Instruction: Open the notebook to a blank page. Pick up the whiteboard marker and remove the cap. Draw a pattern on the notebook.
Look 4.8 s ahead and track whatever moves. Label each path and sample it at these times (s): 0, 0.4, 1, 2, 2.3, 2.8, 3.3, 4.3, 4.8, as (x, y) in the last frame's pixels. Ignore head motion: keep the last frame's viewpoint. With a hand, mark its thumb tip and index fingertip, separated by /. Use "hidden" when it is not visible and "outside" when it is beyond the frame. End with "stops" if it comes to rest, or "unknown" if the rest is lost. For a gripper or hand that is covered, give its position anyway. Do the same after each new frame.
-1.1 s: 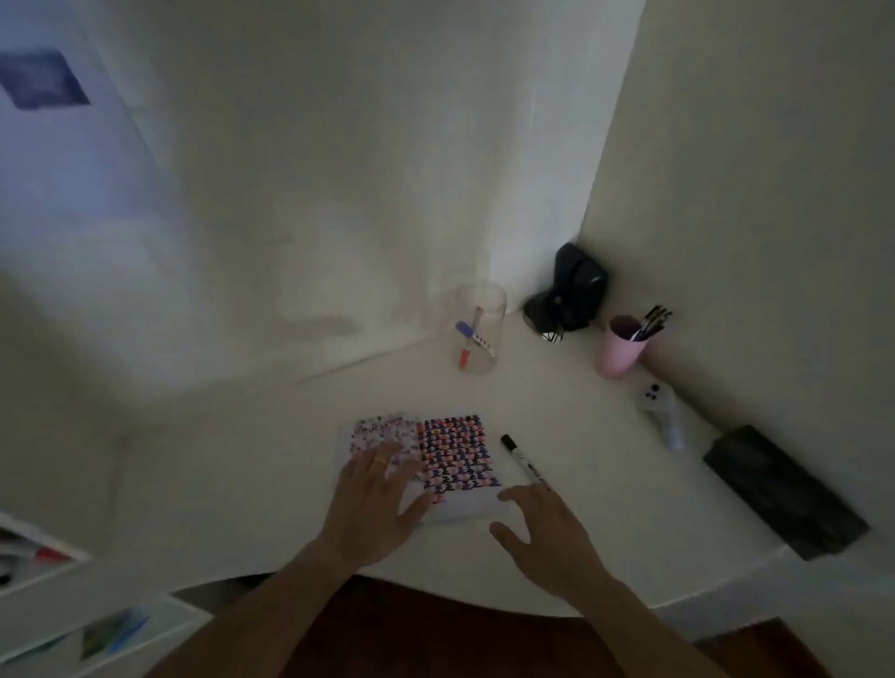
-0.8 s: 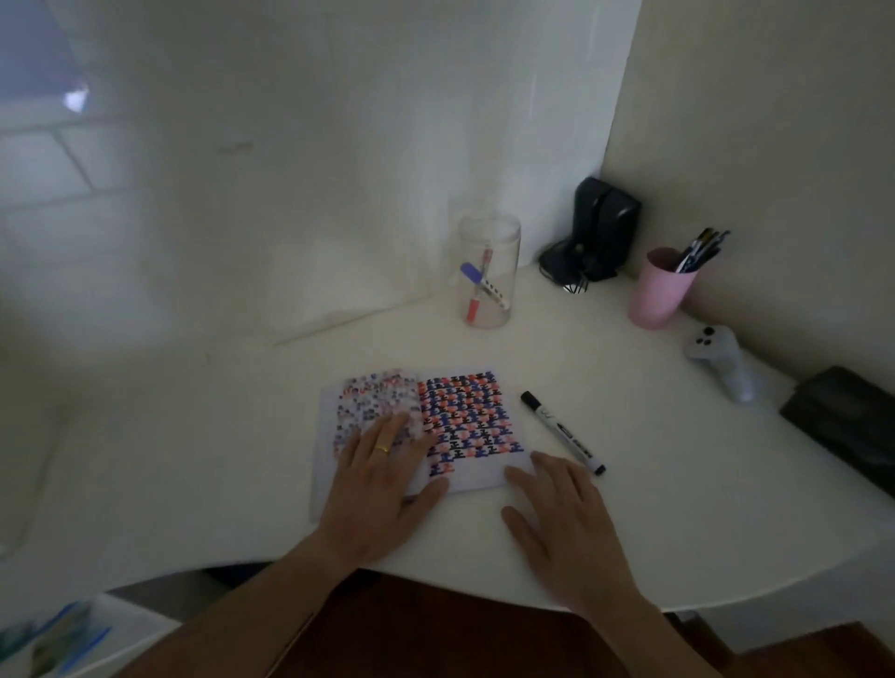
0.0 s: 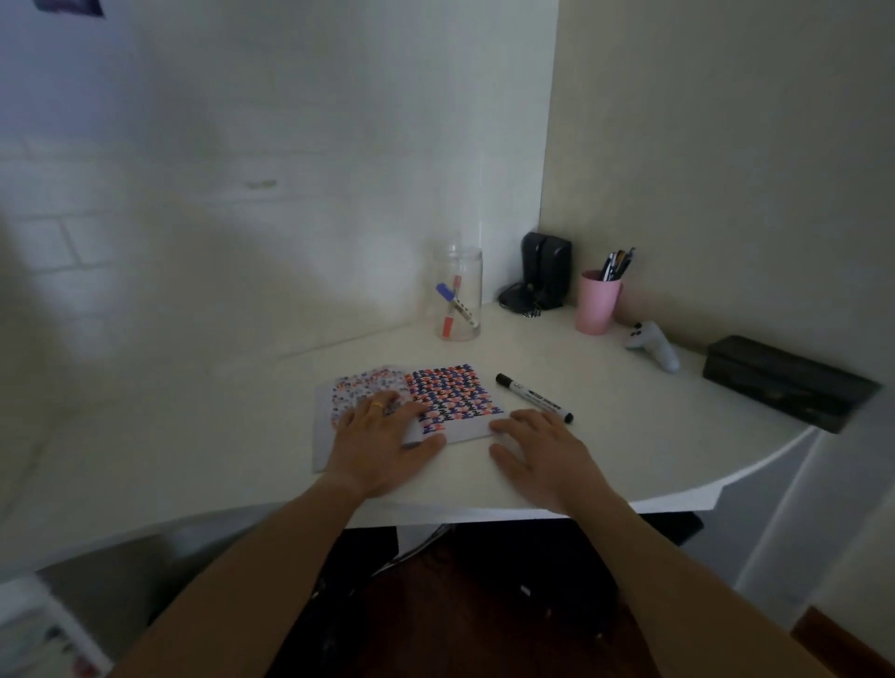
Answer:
black whiteboard marker with white barrel: (537, 400) (537, 400) (461, 372) (469, 344) (471, 344) (510, 329) (499, 392) stops
black marker cap: (503, 380) (503, 380) (432, 363) hidden hidden (429, 397) stops
left hand: (442, 433)/(424, 407) (438, 431)/(421, 403) (420, 395)/(421, 395) (436, 359)/(424, 383) (431, 363)/(425, 383) (433, 393)/(433, 394) stops
right hand: (496, 447)/(492, 425) (518, 402)/(523, 375) (454, 373)/(460, 365) (447, 344)/(440, 358) (446, 342)/(438, 359) (483, 328)/(478, 334) (459, 406)/(455, 403) stops

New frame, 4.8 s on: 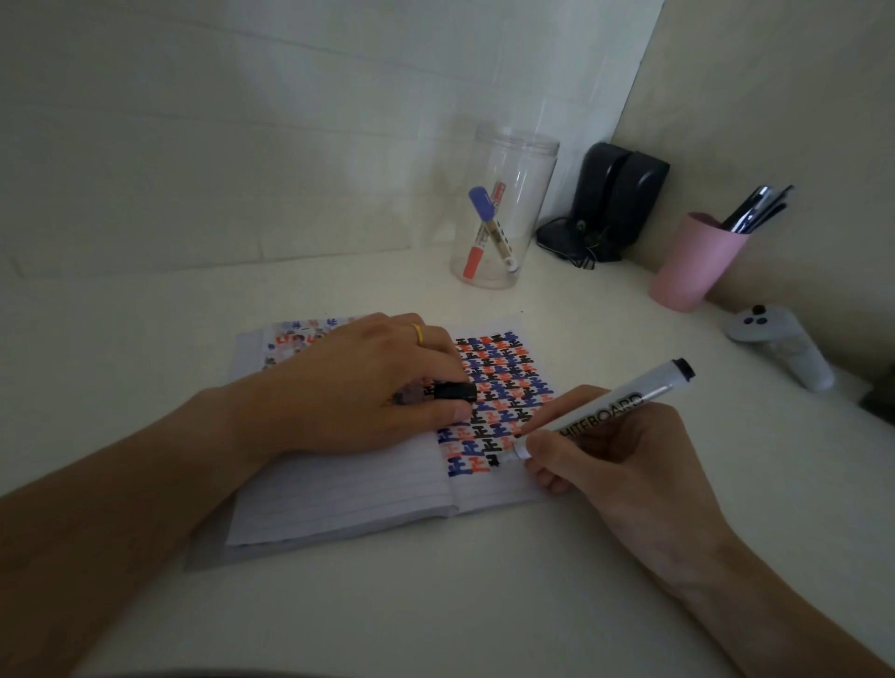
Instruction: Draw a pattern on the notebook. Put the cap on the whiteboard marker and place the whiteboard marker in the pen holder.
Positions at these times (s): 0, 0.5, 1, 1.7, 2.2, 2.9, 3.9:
black whiteboard marker with white barrel: (596, 414) (611, 401) (585, 319) (557, 316) (533, 319) (532, 330) (528, 289)
black marker cap: (454, 391) (454, 391) (454, 377) (434, 337) (443, 334) (458, 347) (501, 347)
left hand: (480, 402)/(479, 390) (480, 402)/(480, 388) (476, 380)/(463, 388) (445, 341)/(436, 336) (458, 343)/(455, 332) (473, 354)/(462, 335) (453, 329)/(450, 341)
right hand: (526, 440)/(526, 441) (541, 430)/(539, 434) (547, 319)/(530, 317) (549, 318)/(530, 312) (523, 327)/(507, 316) (524, 330)/(501, 333) (526, 277)/(556, 224)

